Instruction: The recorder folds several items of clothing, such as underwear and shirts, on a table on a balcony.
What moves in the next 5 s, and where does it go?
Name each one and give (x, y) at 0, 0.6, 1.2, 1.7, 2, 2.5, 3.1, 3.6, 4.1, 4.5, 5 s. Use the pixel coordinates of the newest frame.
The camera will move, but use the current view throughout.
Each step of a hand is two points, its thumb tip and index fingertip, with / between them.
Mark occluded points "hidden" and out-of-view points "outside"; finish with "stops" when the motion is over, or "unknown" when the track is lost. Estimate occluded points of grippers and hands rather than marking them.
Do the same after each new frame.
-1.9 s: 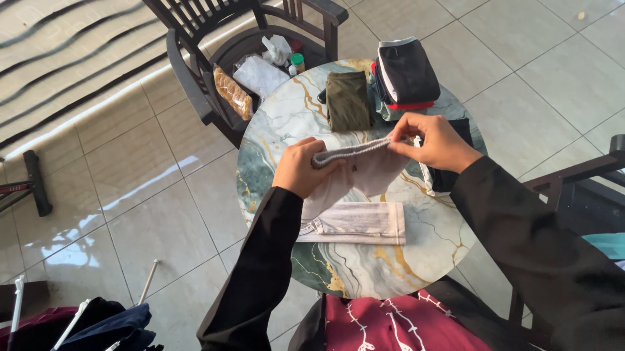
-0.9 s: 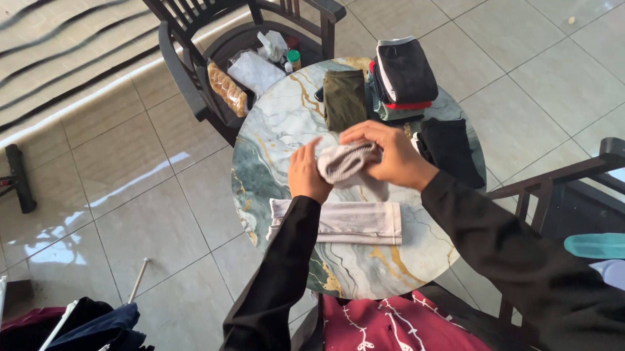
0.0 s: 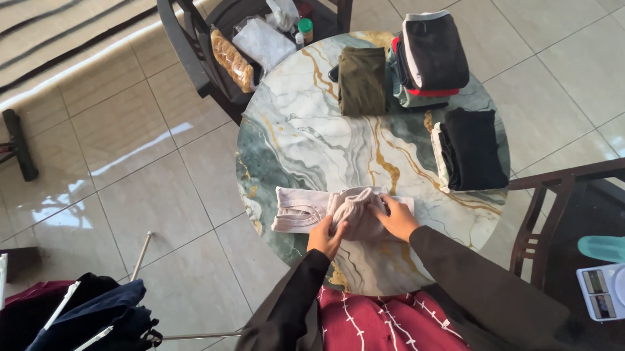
pale pink shorts: (357, 212) (364, 207) (366, 199) (373, 219) (375, 219) (395, 197) (383, 216) (380, 218) (374, 225) (312, 233) hidden
pale pink ribbed shirt: (314, 212) (314, 212) (314, 212) (314, 212) (314, 212) (314, 212) (314, 212) (314, 212) (323, 222) (293, 231) (288, 235)
left hand: (346, 223)/(335, 224) (347, 204)/(329, 202) (347, 195)/(337, 194) (354, 210)/(345, 213) (355, 208)/(335, 205) (369, 204)/(375, 184) (358, 237)/(372, 216) (360, 241)/(371, 222) (383, 267)/(365, 213) (338, 250)/(321, 233) (297, 249)/(288, 262)
right hand: (372, 208)/(377, 200) (379, 204)/(399, 200) (381, 198)/(386, 203) (393, 213)/(403, 220) (394, 220)/(407, 219) (416, 210)/(419, 201) (412, 227)/(405, 224) (400, 227)/(411, 223) (384, 233)/(389, 228) (320, 253)/(325, 242) (304, 257)/(293, 234)

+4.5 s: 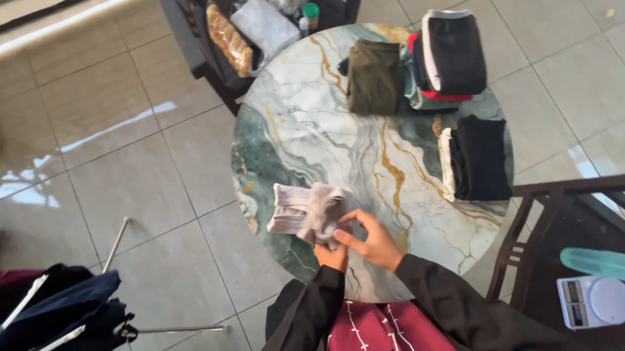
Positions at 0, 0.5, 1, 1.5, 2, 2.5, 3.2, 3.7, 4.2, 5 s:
pale pink ribbed shirt: (309, 212) (300, 215) (322, 208) (345, 183) (474, 48) (464, 45) (449, 38) (476, 65) stops
left hand: (350, 233)/(332, 215) (307, 230)/(294, 242) (338, 216)/(319, 188) (294, 179)/(333, 172) (436, 35)/(440, 39) (452, 25)/(428, 25) (455, 46)/(454, 16) (453, 48)/(455, 18) (440, 92)/(439, 59) (431, 127)/(428, 125)
right hand: (339, 235)/(342, 223) (318, 239)/(308, 214) (337, 229)/(350, 199) (344, 227)/(333, 204) (496, 37)/(505, 20) (468, 41)/(475, 33) (462, 40)/(459, 23) (463, 44)/(469, 15) (452, 94)/(454, 62) (449, 129)/(444, 122)

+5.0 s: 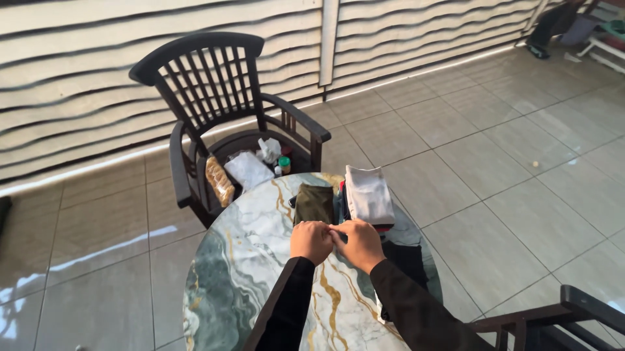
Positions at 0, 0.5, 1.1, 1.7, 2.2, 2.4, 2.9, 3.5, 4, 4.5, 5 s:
left hand: (329, 233)/(328, 232) (336, 227)/(334, 228) (252, 246)/(254, 257) unknown
right hand: (333, 234)/(331, 228) (340, 226)/(340, 223) (282, 239)/(280, 241) outside outside outside outside outside outside outside outside

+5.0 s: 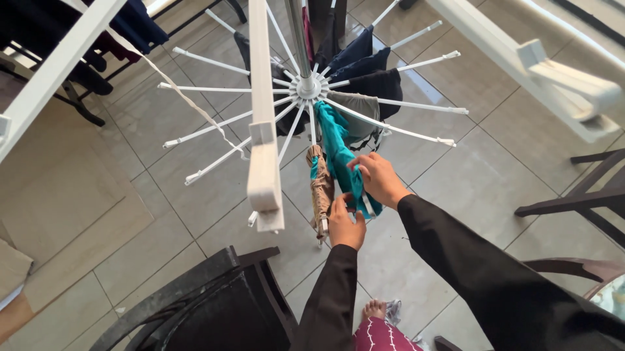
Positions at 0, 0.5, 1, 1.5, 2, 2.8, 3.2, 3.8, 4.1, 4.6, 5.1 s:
teal printed T-shirt: (344, 161) (411, 183) outside outside outside outside (601, 342) (571, 335) outside outside (594, 346)
left hand: (359, 214)/(351, 197) (360, 220)/(349, 208) (432, 211)/(403, 174) outside/(623, 315) outside (622, 297)/outside (541, 342)/(583, 317) (576, 268)/(558, 249) (571, 286)/(586, 279) (586, 273)/(575, 266) (574, 266)/(564, 258)
right hand: (361, 170)/(349, 168) (423, 120)/(413, 120) outside outside outside outside outside outside outside outside outside

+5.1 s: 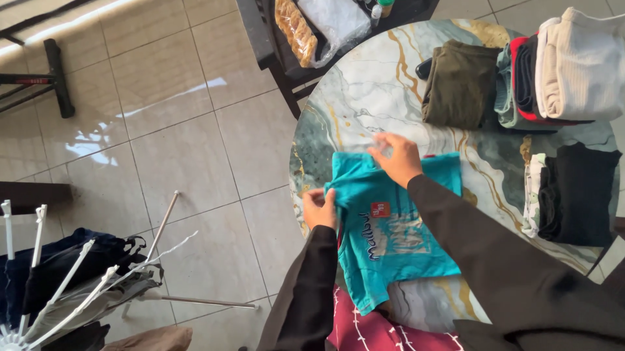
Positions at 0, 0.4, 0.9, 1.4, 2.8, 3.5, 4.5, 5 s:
teal printed T-shirt: (393, 222) (386, 214) (386, 212) (386, 219) (398, 203) (393, 205) (399, 216) (395, 220)
left hand: (332, 191)/(324, 192) (368, 206)/(362, 170) (372, 270)/(377, 230) (351, 295)/(367, 262) (350, 225)/(331, 222) (376, 237)/(370, 205) (352, 220)/(360, 207) (353, 236)/(357, 229)
right hand: (369, 151)/(375, 138) (380, 207)/(388, 169) (408, 249)/(411, 215) (459, 268)/(435, 240) (454, 218)/(467, 210) (415, 240)/(421, 208) (443, 196)/(440, 192) (441, 226)/(443, 222)

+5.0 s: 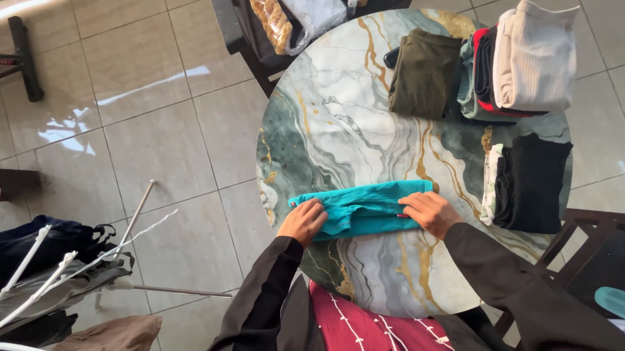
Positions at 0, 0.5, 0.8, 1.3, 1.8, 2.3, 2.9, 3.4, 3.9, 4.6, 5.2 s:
tan shorts with teal pockets: (109, 333) (109, 333) (109, 333) (109, 333) (109, 333) (109, 333) outside outside outside outside (312, 280)
left hand: (320, 224)/(323, 218) (316, 244)/(316, 217) (343, 215)/(339, 195) (341, 225)/(333, 192) (345, 231)/(330, 200) (247, 316)/(207, 331) outside outside outside outside (226, 322)/(178, 303)
right hand: (407, 216)/(408, 212) (412, 222)/(398, 196) (353, 204)/(349, 190) (378, 207)/(403, 174) (371, 222)/(368, 189) (367, 246)/(347, 211) outside outside outside outside (315, 286)/(288, 264)

